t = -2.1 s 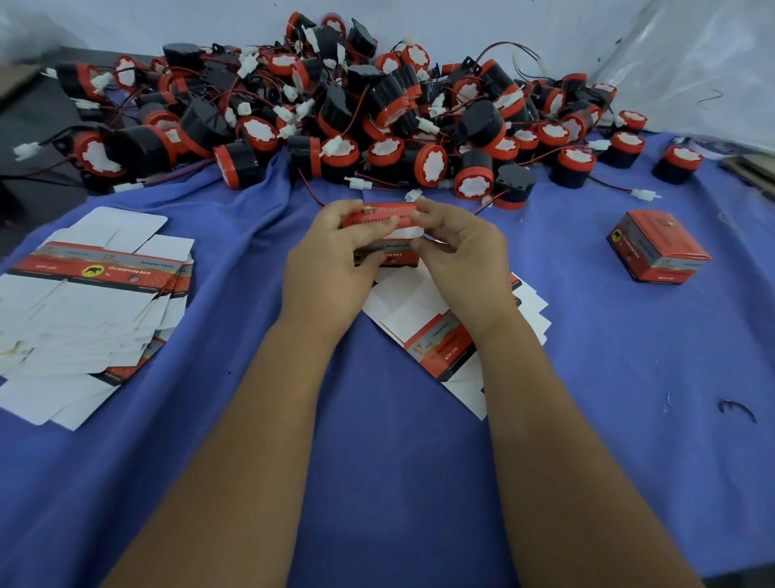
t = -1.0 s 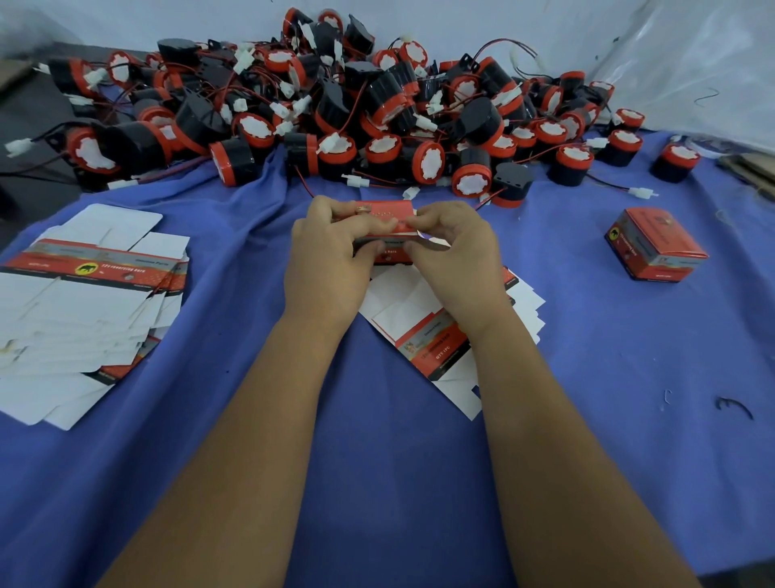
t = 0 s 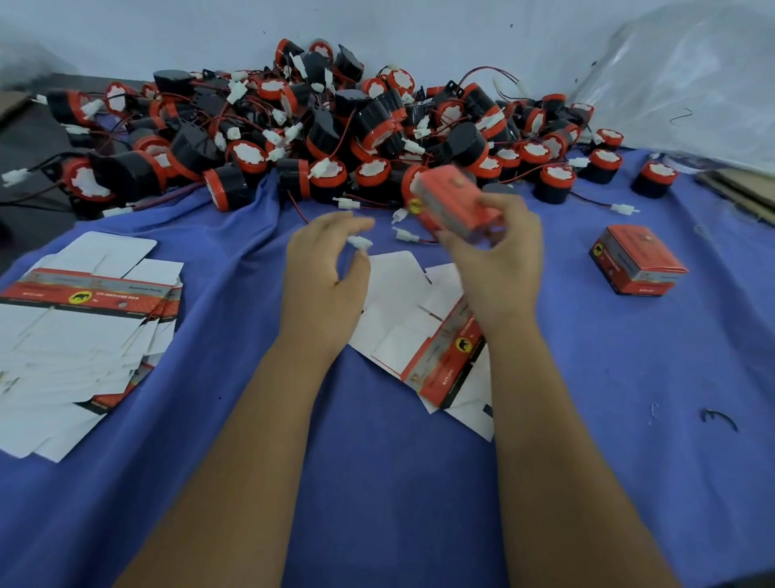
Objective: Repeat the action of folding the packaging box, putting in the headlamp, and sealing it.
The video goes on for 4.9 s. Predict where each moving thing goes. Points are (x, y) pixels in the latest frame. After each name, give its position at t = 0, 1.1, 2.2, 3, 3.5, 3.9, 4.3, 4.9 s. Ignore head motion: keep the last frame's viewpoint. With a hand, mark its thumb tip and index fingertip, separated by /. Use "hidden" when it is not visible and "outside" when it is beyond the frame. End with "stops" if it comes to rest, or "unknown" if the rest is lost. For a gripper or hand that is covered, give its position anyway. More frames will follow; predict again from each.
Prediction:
red and white packaging box: (452, 204) (587, 228) stops
red and white packaging box: (446, 348) (366, 256) (372, 249) (375, 237) (372, 249) (377, 254) stops
small stack of flat box blanks: (454, 361) (396, 298) (390, 325) stops
left hand: (356, 252)/(372, 222) (388, 271)/(363, 242) (351, 241)/(334, 190) (366, 210)/(361, 184) (347, 218)/(362, 198) (342, 229)/(357, 204) (337, 226)/(339, 197) (343, 224)/(352, 201)
right hand: (442, 229)/(475, 196) (414, 271)/(418, 287) (396, 251)/(399, 220) (396, 214)/(404, 182) (392, 233)/(387, 211) (406, 207)/(375, 201) (395, 226)/(382, 198) (392, 241)/(386, 200)

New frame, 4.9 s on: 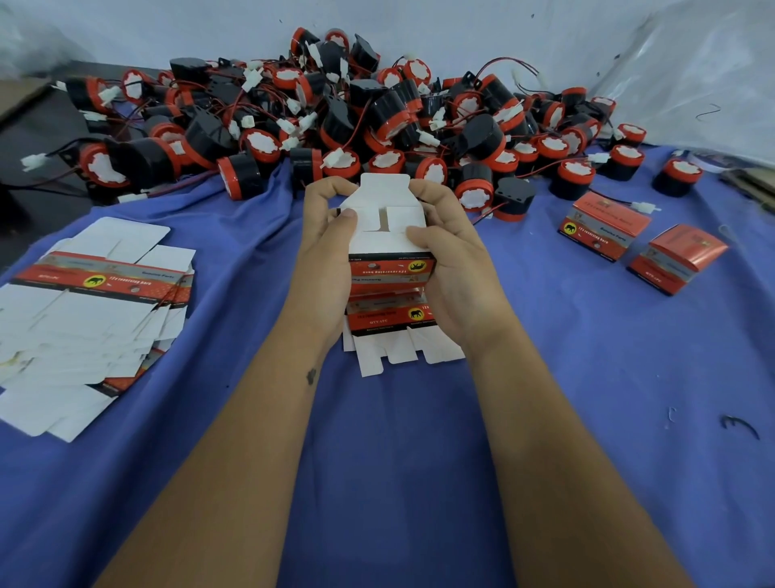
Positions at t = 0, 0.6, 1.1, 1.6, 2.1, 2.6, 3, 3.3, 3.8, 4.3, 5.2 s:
red and white packaging box: (389, 245) (384, 238) (385, 223) (364, 213) (334, 202) (342, 193) (345, 197) (359, 206) (373, 202) (368, 220) (388, 254)
black and red wired headlamp: (512, 199) (512, 199) (512, 199) (512, 199) (428, 202) (434, 213) (443, 242) (415, 241) (409, 265) (476, 198) (389, 235)
left hand: (355, 214)/(366, 190) (359, 223)/(361, 198) (405, 236)/(373, 200) (388, 230)/(336, 205) (357, 208)/(306, 205) (354, 205)/(315, 202) (359, 207)/(318, 206) (378, 219)/(332, 209) (396, 220)/(348, 210) (386, 244)/(341, 203) (388, 217)/(386, 204)
right hand: (405, 233)/(400, 191) (412, 213)/(400, 197) (409, 221)/(405, 200) (482, 234)/(456, 215) (545, 160)/(527, 156) (509, 218)/(502, 218) (527, 210)/(507, 202) (471, 231)/(474, 209) (417, 249)/(408, 233) (459, 215)/(488, 177) (413, 229)/(390, 193)

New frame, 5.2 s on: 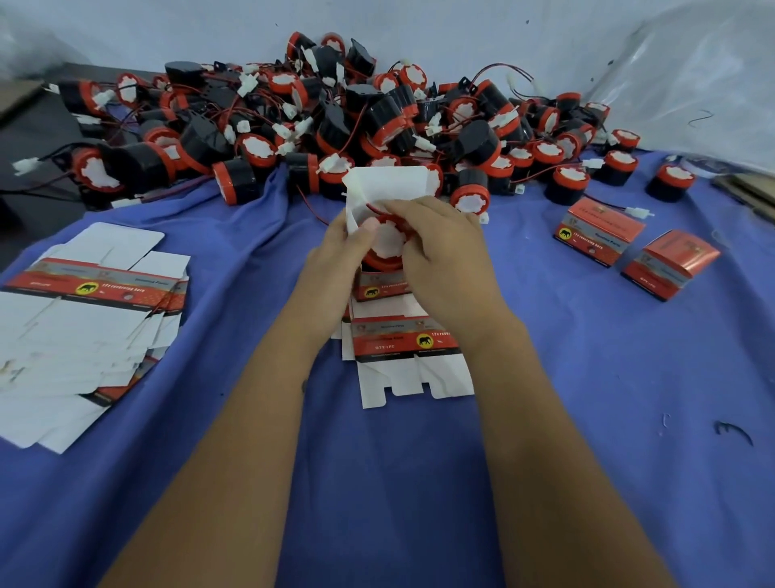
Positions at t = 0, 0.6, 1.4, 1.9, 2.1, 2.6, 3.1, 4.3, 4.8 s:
black and red wired headlamp: (385, 241) (371, 255) (369, 257) (366, 253) (371, 258) hidden hidden hidden hidden
left hand: (384, 223)/(382, 210) (365, 244)/(378, 229) (378, 242)/(380, 229) (382, 237)/(379, 225) (349, 216)/(379, 242) (360, 240)/(371, 229) (352, 242)/(365, 220) (360, 246)/(377, 226) (368, 264)/(374, 242)
right hand: (409, 236)/(386, 199) (417, 207)/(414, 196) (397, 243)/(406, 231) (394, 244)/(388, 207) (401, 243)/(404, 218) (402, 246)/(399, 237) (395, 260)/(390, 239) (405, 251)/(401, 245) (407, 260)/(400, 261)

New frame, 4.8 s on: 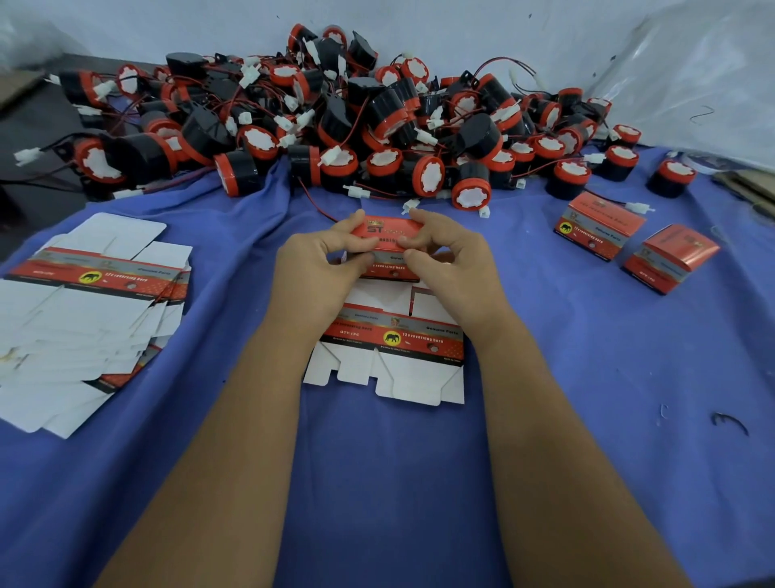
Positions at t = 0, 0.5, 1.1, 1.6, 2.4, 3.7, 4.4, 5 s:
red and white packaging box: (389, 249) (436, 227) (557, 232) stops
red and white packaging box: (392, 333) (392, 333) (386, 301) (357, 256) (395, 199) (400, 217) (412, 229) (404, 235)
small stack of flat box blanks: (390, 333) (390, 333) (383, 307) (391, 298) stops
left hand: (369, 256)/(375, 233) (375, 262)/(339, 192) (357, 258)/(326, 220) (270, 208)/(250, 188) (407, 261)/(343, 174) (349, 186)/(369, 177) (382, 228)/(389, 161) (361, 208)/(370, 172)
right hand: (408, 252)/(401, 253) (435, 240)/(449, 213) (445, 242)/(441, 250) (411, 231)/(405, 248) (417, 216)/(440, 187) (396, 206)/(399, 189) (398, 222)/(401, 201) (420, 200)/(396, 186)

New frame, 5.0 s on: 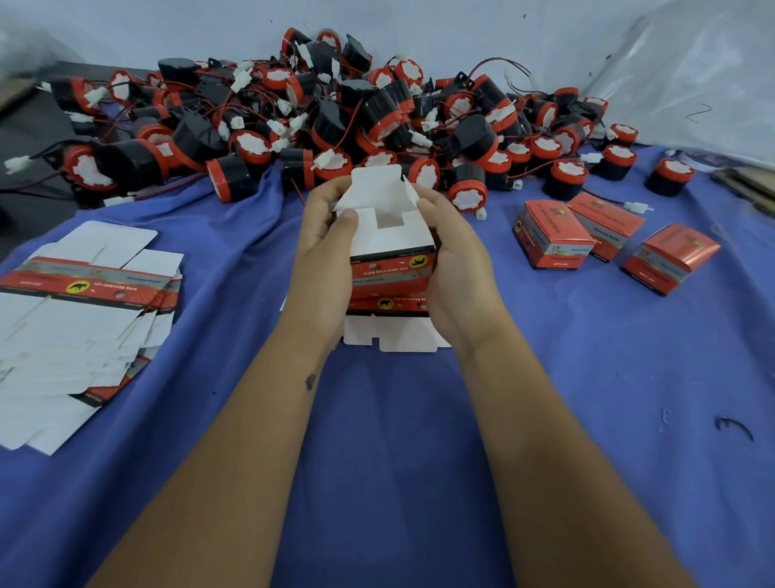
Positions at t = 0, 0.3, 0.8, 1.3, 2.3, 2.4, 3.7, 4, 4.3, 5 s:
red and white packaging box: (390, 242) (389, 244) (388, 249) (387, 235) (354, 210) (353, 210) (361, 221) (368, 236) (367, 238) (380, 262)
black and red wired headlamp: (466, 190) (466, 190) (466, 190) (466, 190) (461, 199) (460, 210) (414, 194) (372, 222) (360, 237) (361, 250)
left hand: (354, 212)/(362, 175) (351, 211)/(357, 170) (367, 232)/(381, 207) (361, 203)/(367, 177) (365, 222)/(324, 209) (366, 222)/(323, 209) (386, 252)/(350, 201) (369, 263)/(359, 214) (377, 262)/(355, 217) (372, 241)/(371, 209)
right hand: (414, 203)/(389, 189) (409, 228)/(395, 188) (397, 238)/(407, 221) (426, 192)/(380, 211) (462, 198)/(473, 163) (452, 206)/(474, 185) (396, 231)/(423, 162) (370, 258)/(376, 203) (373, 240)/(374, 234) (412, 201)/(397, 196)

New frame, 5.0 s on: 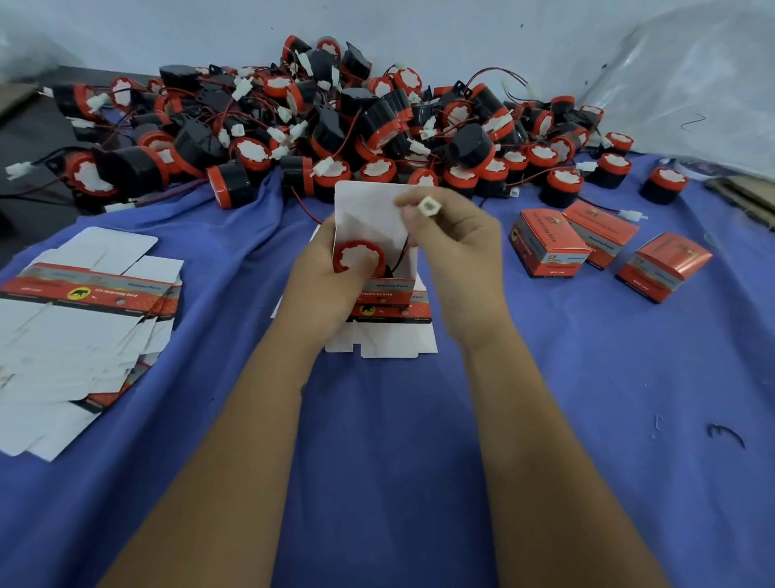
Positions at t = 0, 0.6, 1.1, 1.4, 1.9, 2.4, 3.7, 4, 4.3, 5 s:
left hand: (370, 249)/(370, 218) (369, 255)/(379, 237) (369, 248)/(372, 221) (372, 247)/(369, 226) (373, 249)/(371, 221) (328, 222)/(378, 228) (364, 252)/(365, 225) (361, 247)/(365, 223) (353, 256)/(360, 236) (361, 275)/(369, 256)
right hand: (410, 211)/(395, 207) (354, 228)/(338, 207) (406, 242)/(393, 230) (394, 243)/(401, 232) (405, 253)/(387, 226) (397, 254)/(406, 219) (387, 251)/(388, 229) (391, 244)/(388, 230) (392, 259)/(394, 244) (395, 279)/(394, 264)

